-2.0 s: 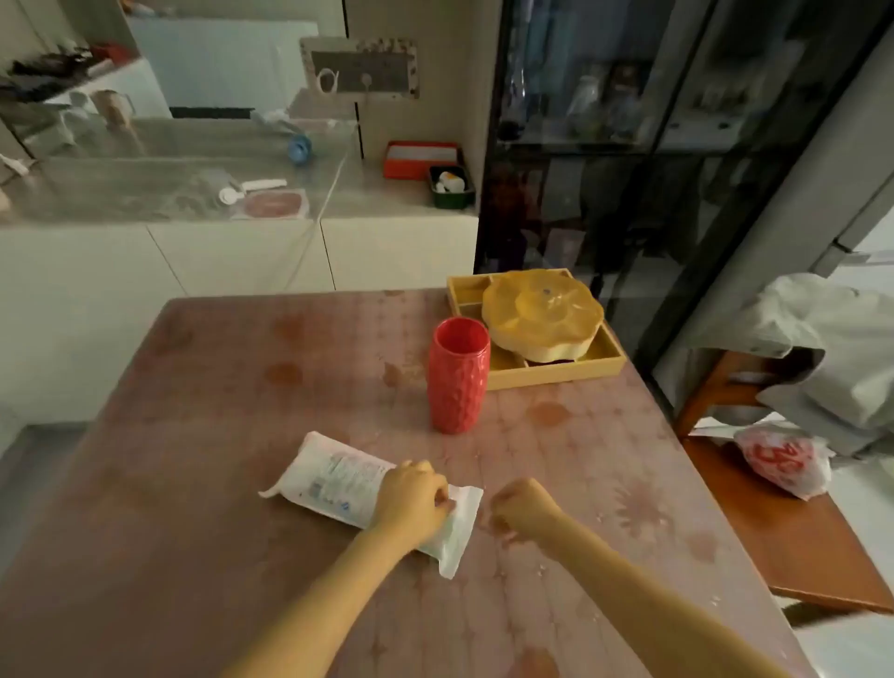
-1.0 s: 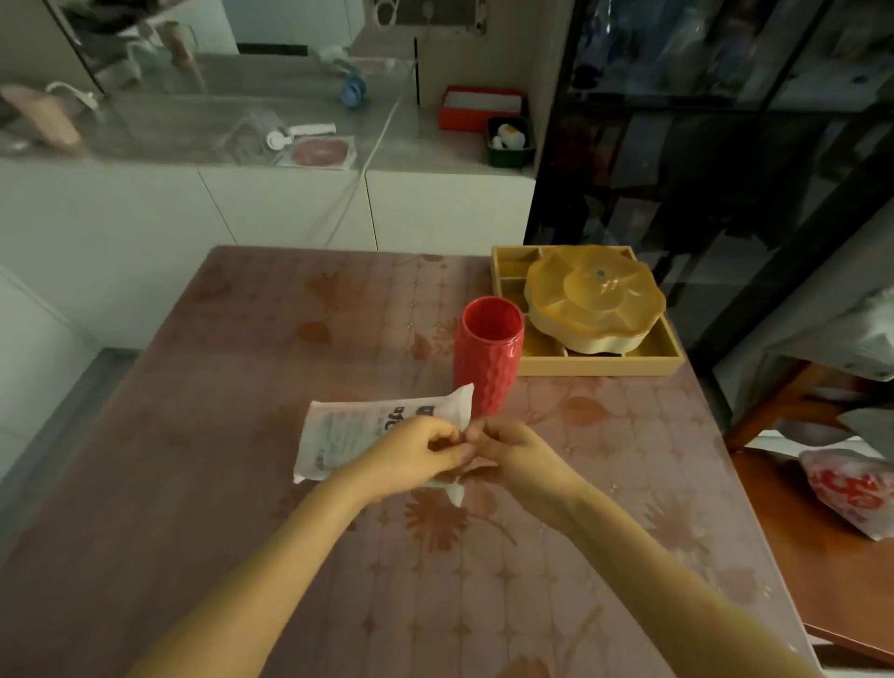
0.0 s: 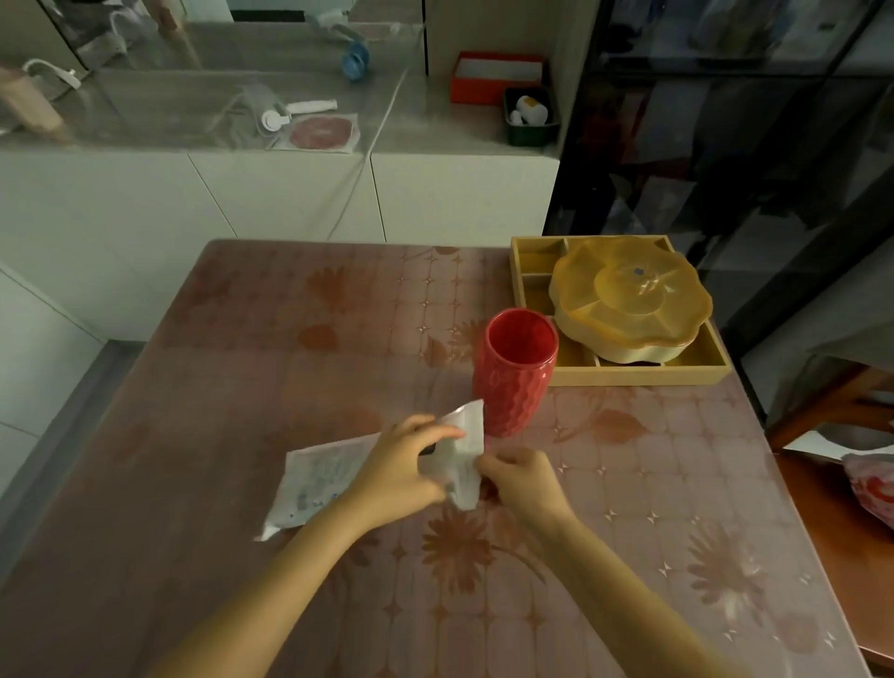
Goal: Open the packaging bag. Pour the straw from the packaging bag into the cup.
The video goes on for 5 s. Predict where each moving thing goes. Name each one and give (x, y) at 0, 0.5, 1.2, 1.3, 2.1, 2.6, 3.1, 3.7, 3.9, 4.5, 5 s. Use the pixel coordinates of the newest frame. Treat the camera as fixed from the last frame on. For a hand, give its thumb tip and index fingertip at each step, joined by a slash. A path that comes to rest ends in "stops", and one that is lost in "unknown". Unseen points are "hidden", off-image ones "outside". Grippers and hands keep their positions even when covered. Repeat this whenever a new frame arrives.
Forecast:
white plastic straw bag: (366, 472) (424, 515) (367, 531) (367, 528) (430, 509) (451, 507) (457, 457) (399, 384) (410, 402) (356, 323) (325, 204)
red textured cup: (514, 373) (514, 373) (514, 373) (514, 373) (514, 373) (514, 373) (514, 373) (504, 416) (507, 467) (512, 487) (512, 487)
left hand: (447, 488)/(468, 426) (492, 418)/(487, 450) (397, 444)/(412, 462) (400, 441)/(409, 460) (394, 452)/(377, 471) (516, 554)/(412, 370) (487, 478)/(454, 398) (419, 414)/(410, 346) (432, 428)/(424, 380) (353, 349)/(480, 300) (376, 271)/(495, 249)
right hand: (481, 471)/(480, 484) (470, 461)/(462, 473) (385, 456)/(394, 468) (391, 449)/(402, 470) (494, 398)/(509, 413) (459, 422)/(467, 443) (513, 356)/(508, 377) (519, 413)/(515, 403) (525, 456)/(516, 444) (575, 370)/(528, 398) (553, 348)/(504, 364)

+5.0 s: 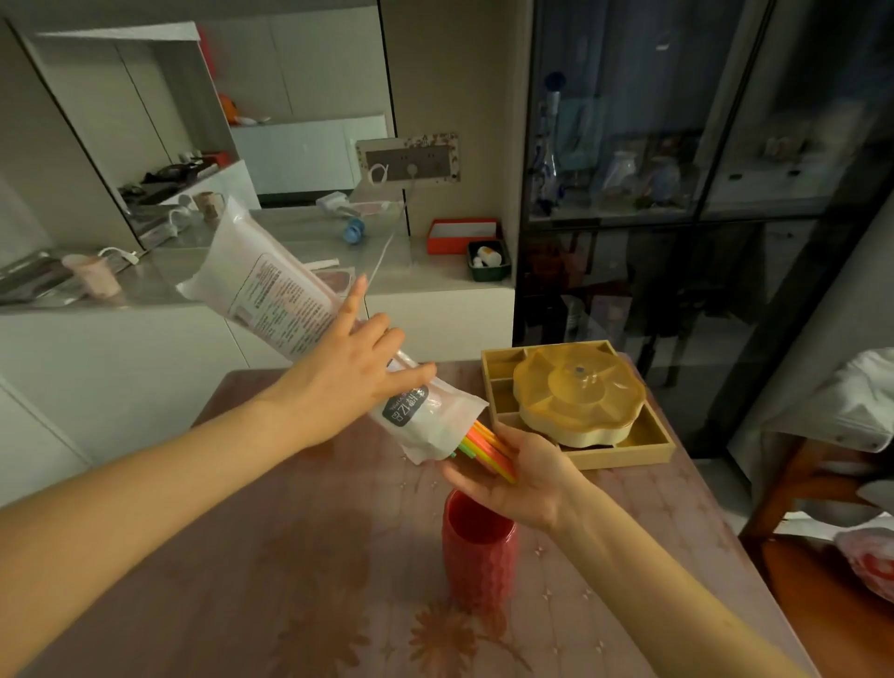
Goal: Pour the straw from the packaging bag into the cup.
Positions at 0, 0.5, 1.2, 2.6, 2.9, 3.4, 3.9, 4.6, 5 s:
white plastic straw bag: (324, 335) (329, 461) (380, 472) (343, 469) (350, 467) (346, 445) (328, 307) (306, 353) (335, 431)
bunch of mostly orange straws: (487, 449) (483, 420) (503, 370) (490, 448) (479, 495) (475, 509) stops
bunch of purple, pink, green and yellow straws: hidden hidden hidden hidden hidden hidden (480, 402) (482, 369) (469, 387)
left hand: (357, 375)/(433, 355) (349, 497)/(373, 424) (407, 492)/(391, 431) (372, 479)/(347, 425) (376, 477)/(353, 421) (374, 461)/(348, 402) (351, 340)/(419, 306) (322, 376)/(385, 337) (353, 455)/(384, 393)
right hand: (485, 421)/(453, 437) (524, 381)/(517, 389) (531, 288)/(506, 310) (481, 349)/(491, 393) (444, 449)/(445, 461) (486, 406)/(496, 371) (505, 366)/(464, 378) (519, 338)/(472, 343) (473, 346)/(450, 351)

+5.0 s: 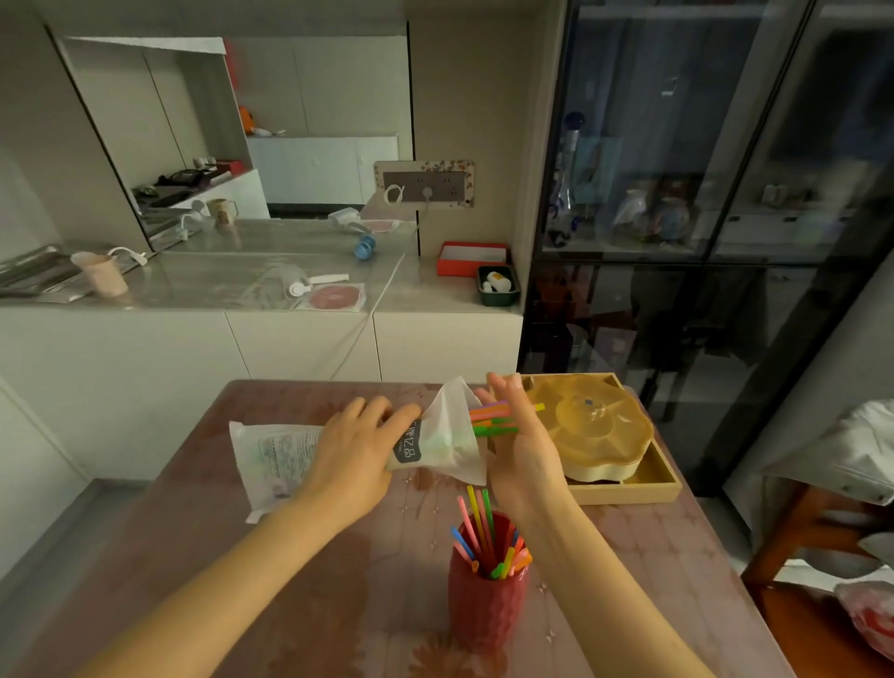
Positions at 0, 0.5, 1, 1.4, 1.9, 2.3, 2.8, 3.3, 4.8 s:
white plastic straw bag: (352, 453) (380, 471) (339, 488) (340, 489) (344, 489) (359, 484) (373, 445) (418, 437) (337, 359)
bunch of purple, pink, green and yellow straws: (493, 418) (516, 402) (613, 436) (564, 456) (540, 481) (494, 507) hidden hidden hidden
left hand: (368, 479)/(404, 417) (395, 489)/(399, 431) (362, 508)/(353, 454) (363, 507)/(352, 455) (367, 503)/(357, 450) (376, 502)/(370, 449) (381, 477)/(394, 412) (446, 483)/(430, 403) (383, 376)/(470, 353)
right hand: (501, 377)/(474, 380) (601, 328)/(564, 349) (747, 326)/(714, 364) (609, 341)/(595, 397) (554, 368)/(538, 418) (458, 470)/(465, 491) (514, 424)/(493, 413) (500, 408)/(489, 415) (538, 380)/(496, 386)

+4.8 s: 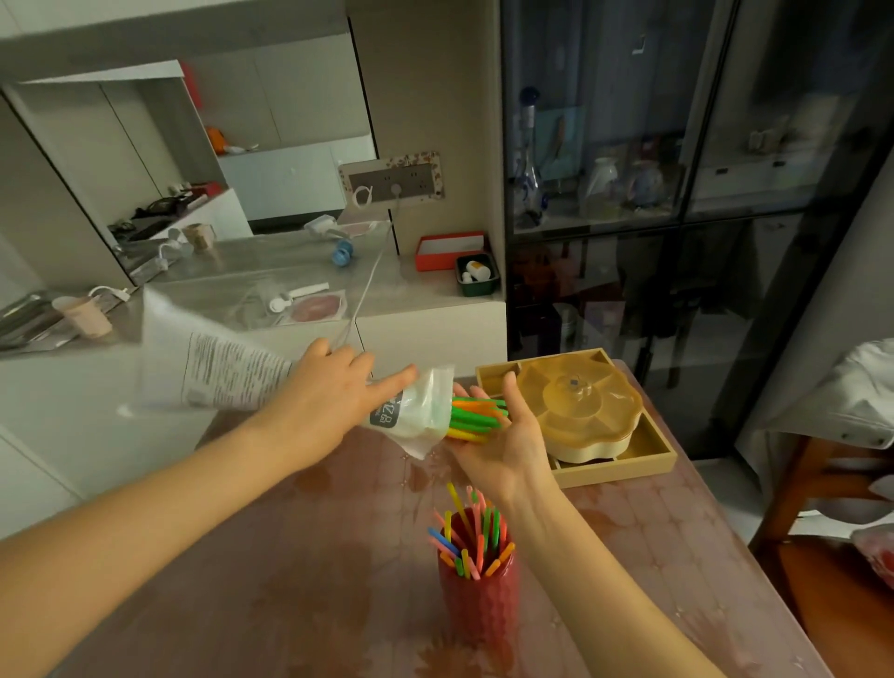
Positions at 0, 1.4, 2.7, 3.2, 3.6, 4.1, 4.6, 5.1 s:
white plastic straw bag: (286, 380) (368, 462) (330, 495) (323, 492) (335, 490) (335, 481) (337, 452) (349, 439)
bunch of green and orange straws: (475, 417) (433, 358) (606, 363) (519, 446) (475, 481) (460, 547) hidden hidden
left hand: (339, 389)/(423, 355) (399, 471)/(370, 399) (355, 494)/(335, 437) (351, 488)/(328, 435) (360, 492)/(340, 433) (359, 483)/(343, 420) (372, 462)/(334, 389) (385, 508)/(359, 385)
right hand: (498, 373)/(459, 383) (422, 306)/(404, 316) (683, 245)/(667, 306) (498, 368)/(505, 422) (428, 452)/(445, 493) (435, 480)/(425, 478) (392, 449)/(409, 434) (398, 418)/(406, 420)

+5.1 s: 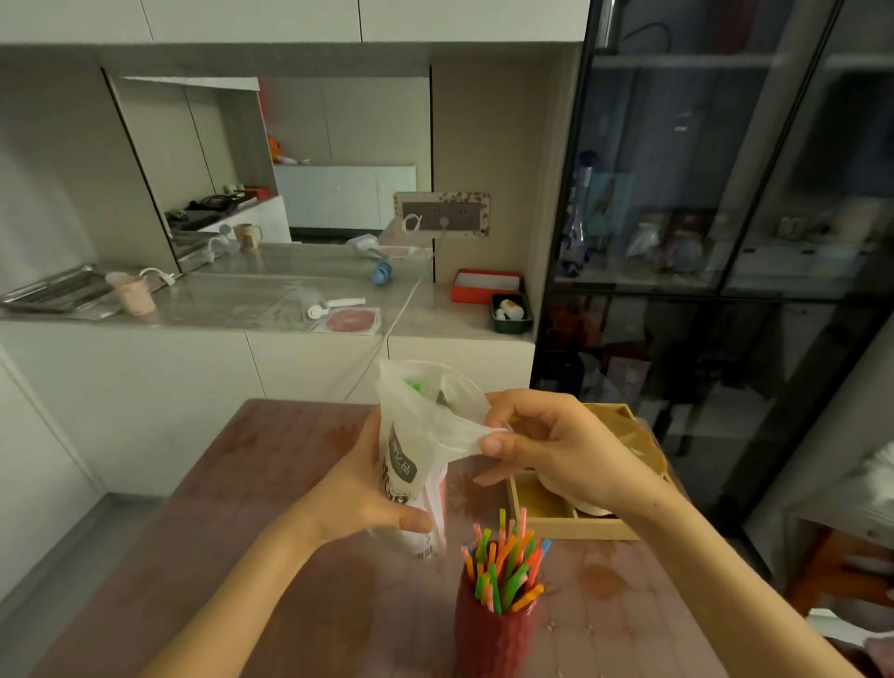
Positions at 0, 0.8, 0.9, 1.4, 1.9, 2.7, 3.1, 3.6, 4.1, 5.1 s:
white plastic straw bag: (416, 450) (410, 417) (408, 413) (349, 348) (357, 271) (338, 468) (326, 481) (343, 453) (376, 456) (360, 547)
green straw: hidden hidden hidden hidden hidden (632, 441) (592, 459) hidden hidden hidden
bunch of green, yellow and purple straws: hidden hidden hidden hidden (501, 449) (483, 438) (458, 431) (475, 401) (610, 401) (505, 496)
left hand: (437, 523)/(421, 401) (471, 491)/(375, 362) (460, 476)/(373, 358) (357, 371)/(470, 336) (392, 330)/(489, 340) (335, 469)/(391, 415) (318, 485)/(365, 431) (333, 462)/(376, 404) (363, 467)/(408, 408) (374, 553)/(377, 498)
right hand: (477, 437)/(481, 441) (471, 405)/(481, 420) (454, 413)/(465, 427) (520, 408)/(475, 417) (515, 416)/(466, 424) (579, 409)/(538, 403) (560, 432)/(543, 508) (519, 450)/(544, 401) (644, 338)/(626, 360) (459, 514)/(476, 517)

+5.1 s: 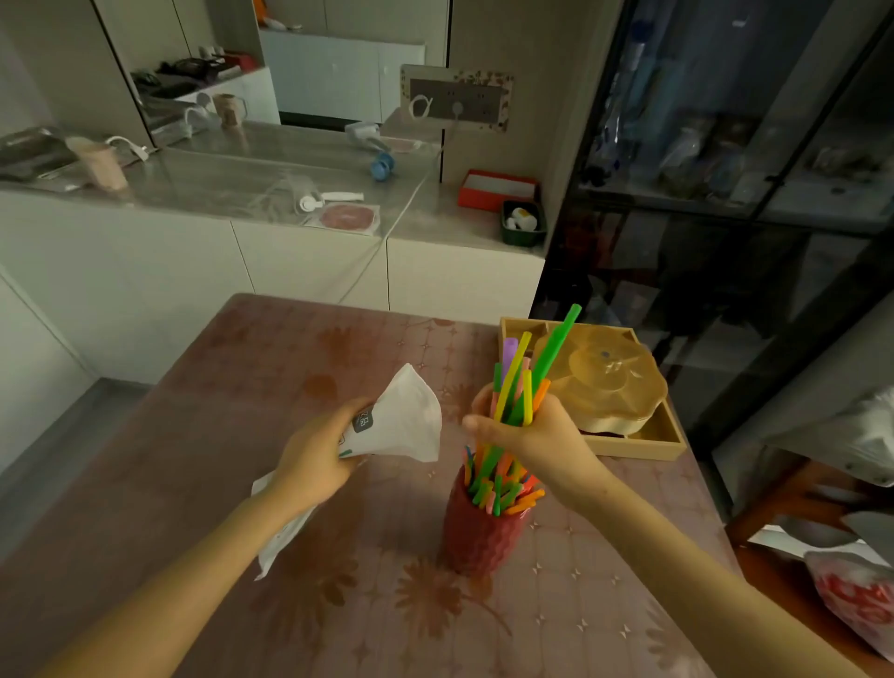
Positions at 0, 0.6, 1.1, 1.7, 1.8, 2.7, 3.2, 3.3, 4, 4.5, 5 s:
white plastic straw bag: (355, 445) (359, 427) (360, 424) (359, 420) (359, 414) (374, 400) (373, 397) (371, 396) (383, 381) (412, 289) (416, 202)
bunch of green, yellow and purple straws: (514, 405) (528, 424) (526, 411) (529, 375) (552, 369) (618, 295) (527, 398) (511, 418) (497, 450) stops
left hand: (369, 452)/(373, 399) (370, 437)/(378, 386) (373, 434)/(374, 378) (372, 428)/(375, 370) (370, 424)/(373, 366) (392, 409)/(389, 360) (388, 407)/(387, 356) (384, 405)/(385, 355) (391, 401)/(398, 339) (355, 298)/(461, 228) (431, 218)/(560, 249)
right hand: (463, 420)/(481, 425) (484, 423)/(497, 426) (484, 413)/(523, 416) (499, 379)/(504, 390) (520, 377)/(519, 383) (591, 285)/(592, 285) (491, 413)/(494, 410) (477, 430)/(479, 421) (535, 322)/(514, 338) (512, 321)/(498, 327) (559, 316)/(498, 321)

